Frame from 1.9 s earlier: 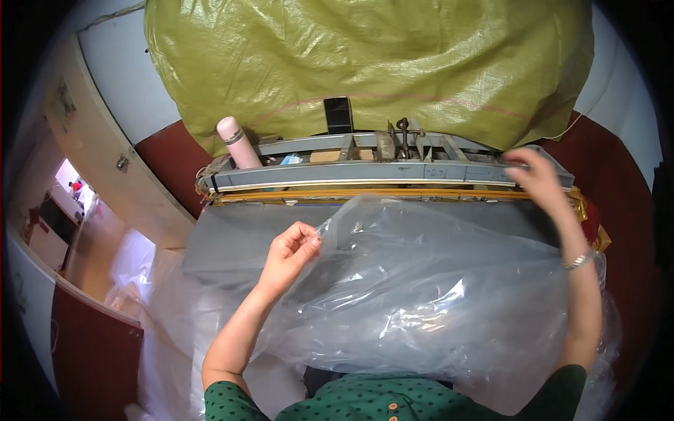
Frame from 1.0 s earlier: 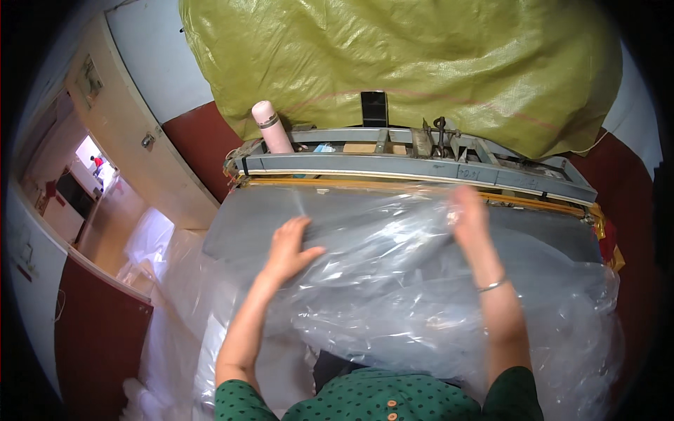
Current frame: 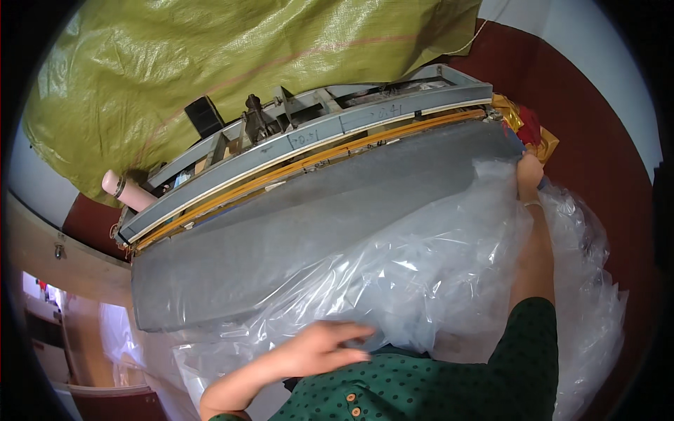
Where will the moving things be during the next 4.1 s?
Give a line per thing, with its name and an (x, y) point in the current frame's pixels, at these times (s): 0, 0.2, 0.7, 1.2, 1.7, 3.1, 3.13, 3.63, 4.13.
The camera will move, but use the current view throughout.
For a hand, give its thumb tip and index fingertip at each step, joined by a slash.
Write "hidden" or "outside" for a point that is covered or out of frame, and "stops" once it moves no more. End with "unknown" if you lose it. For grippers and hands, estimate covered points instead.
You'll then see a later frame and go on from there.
clear plastic sheet: (400, 279) (396, 278) (366, 295) (308, 293) (336, 286) (346, 249) (348, 247) (342, 245) (310, 269)
left hand: (361, 350)/(361, 337) (394, 344)/(394, 338) (326, 371)/(324, 350) (77, 290)/(78, 292) (198, 287)/(191, 277) (161, 238)/(163, 243) (160, 237)/(163, 241) (156, 238)/(157, 242) (151, 259)/(148, 259)
right hand: (524, 151)/(526, 155) (523, 151)/(525, 155) (521, 149)/(523, 152) (522, 147)/(524, 153) (528, 152)/(530, 155) (474, 113)/(473, 120) (473, 112)/(472, 119) (482, 116)/(483, 117) (314, 112)/(318, 105)

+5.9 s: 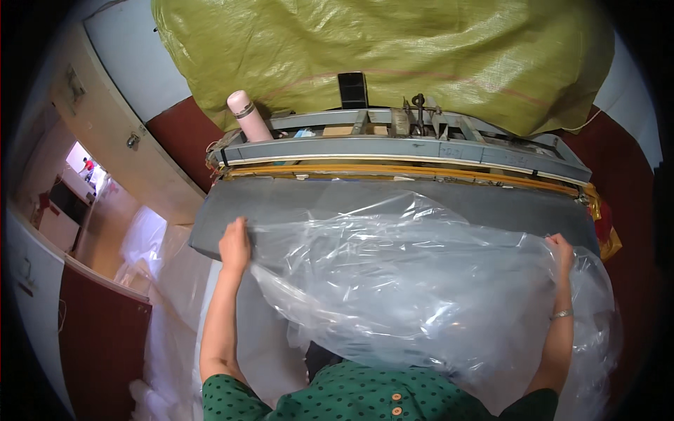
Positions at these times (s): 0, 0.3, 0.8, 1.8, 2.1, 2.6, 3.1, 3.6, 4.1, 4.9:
clear plastic sheet: (411, 289) (415, 287) (427, 288) (425, 271) (413, 274) (412, 257) (410, 262) (421, 292) (409, 314) (361, 259)
left hand: (245, 234)/(246, 228) (303, 226)/(305, 219) (341, 203)/(340, 201) (305, 172)/(309, 170) (291, 178)/(290, 181) (294, 170)/(291, 176) (282, 178)/(278, 175) (338, 214)/(345, 213) (363, 235)/(381, 225) (162, 209)/(156, 208)
right hand: (549, 239)/(553, 243) (550, 241)/(553, 244) (563, 265)/(565, 270) (556, 202)/(552, 207) (538, 199)/(540, 203) (529, 184)/(533, 189) (530, 189)/(531, 191) (538, 315)/(539, 319) (393, 225)/(386, 196) (543, 176)/(542, 181)

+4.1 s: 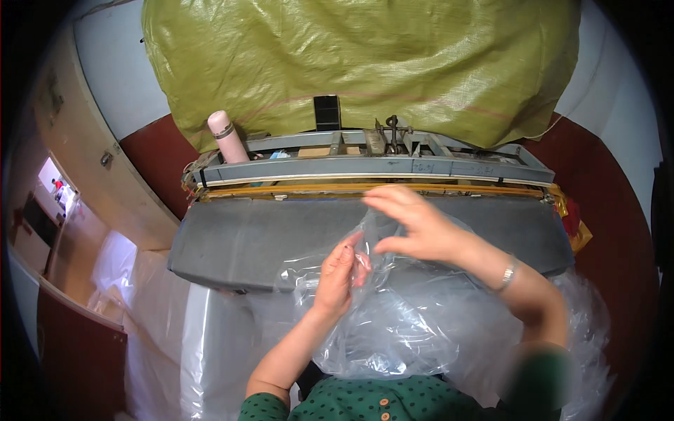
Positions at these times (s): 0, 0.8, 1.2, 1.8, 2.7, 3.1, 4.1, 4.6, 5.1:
clear plastic sheet: (400, 316) (349, 270) (377, 286) (393, 306) (429, 298) (399, 296) (391, 308) (402, 287) (410, 290)
left hand: (350, 247)/(366, 237) (144, 228)/(137, 227) (228, 252)/(213, 240) (249, 247)/(261, 241) (353, 322)/(356, 306) (211, 264)/(206, 260) (303, 259)/(294, 238) (275, 219)/(272, 221) (299, 228)/(293, 224)
right hand: (380, 235)/(373, 208) (508, 183)/(507, 188) (561, 239)/(561, 246) (563, 240)/(565, 246) (554, 230)/(554, 236) (555, 230)/(555, 238) (557, 232)/(558, 236) (555, 230)/(556, 235) (581, 240)/(578, 241)

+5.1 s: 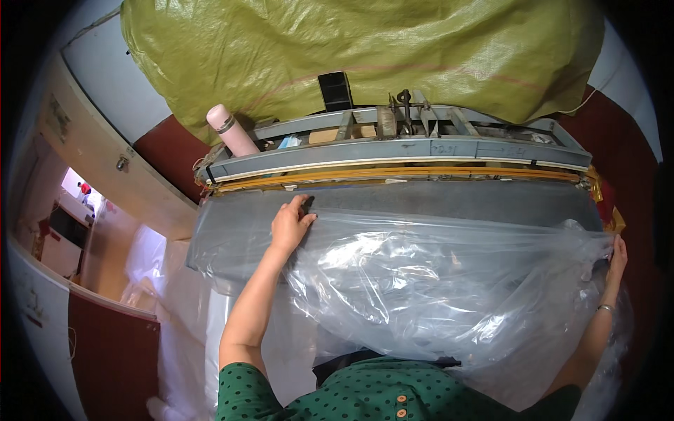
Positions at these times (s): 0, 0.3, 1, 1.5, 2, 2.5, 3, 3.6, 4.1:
clear plastic sheet: (432, 284) (447, 274) (437, 247) (424, 258) (374, 277) (411, 269) (420, 285) (434, 283) (435, 313)
left hand: (314, 217)/(307, 213) (292, 184)/(295, 185) (262, 180)/(261, 187) (269, 181)/(266, 181) (232, 233)/(225, 227) (274, 310)/(270, 298) (228, 251)/(240, 256) (311, 202)/(306, 197) (366, 267)/(351, 224)
right hand: (618, 236)/(615, 235) (620, 214)/(614, 215) (565, 177)/(567, 182) (582, 181)/(583, 179) (398, 195)/(402, 192) (539, 229)/(543, 235) (541, 231)/(545, 238) (552, 259)/(556, 262) (561, 324)/(564, 325)

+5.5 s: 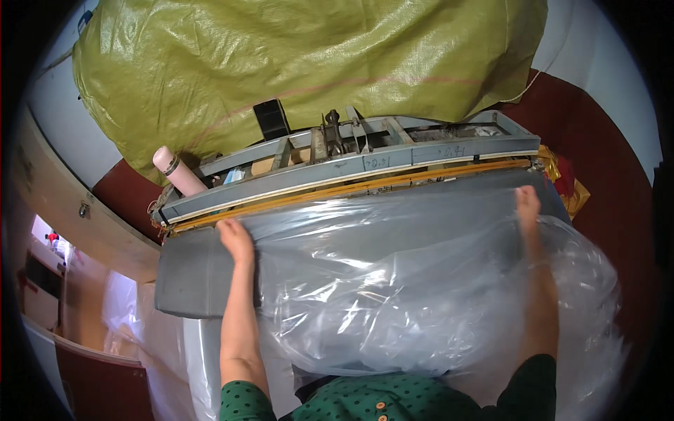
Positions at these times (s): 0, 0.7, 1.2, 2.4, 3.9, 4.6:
clear plastic sheet: (395, 289) (377, 273) (372, 279) (334, 333) (280, 360) (229, 390)
left hand: (230, 218)/(231, 223) (209, 223)/(209, 225) (221, 243)/(222, 243) (284, 339)/(291, 328) outside (148, 384)/(153, 383)
right hand: (519, 188)/(521, 191) (491, 170)/(494, 176) (496, 192)/(502, 200) (304, 206)/(305, 211) (255, 223)/(265, 228) (211, 358)/(197, 341)

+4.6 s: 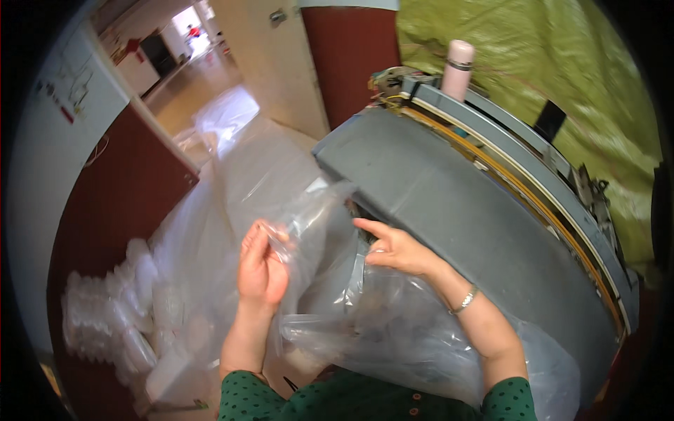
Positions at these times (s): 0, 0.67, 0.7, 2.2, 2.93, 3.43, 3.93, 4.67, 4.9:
clear plastic sheet: (369, 310) (360, 296) (363, 296) (437, 327) (445, 324) (454, 334) (466, 353) (482, 276) (468, 290)
left hand: (260, 229)/(271, 233) (177, 167)/(188, 158) (189, 166)/(202, 158) (461, 217)/(450, 222) (454, 223)/(446, 233) (438, 258)/(441, 256) (383, 334)/(386, 327) (354, 59)/(337, 43) (357, 143)/(349, 123)
right hand: (367, 259)/(357, 226) (390, 266)/(395, 246) (388, 265)/(394, 241) (501, 259)/(498, 255) (483, 231)/(487, 226) (543, 255)/(541, 256) (593, 406)/(592, 407) (603, 394)/(601, 396) unknown

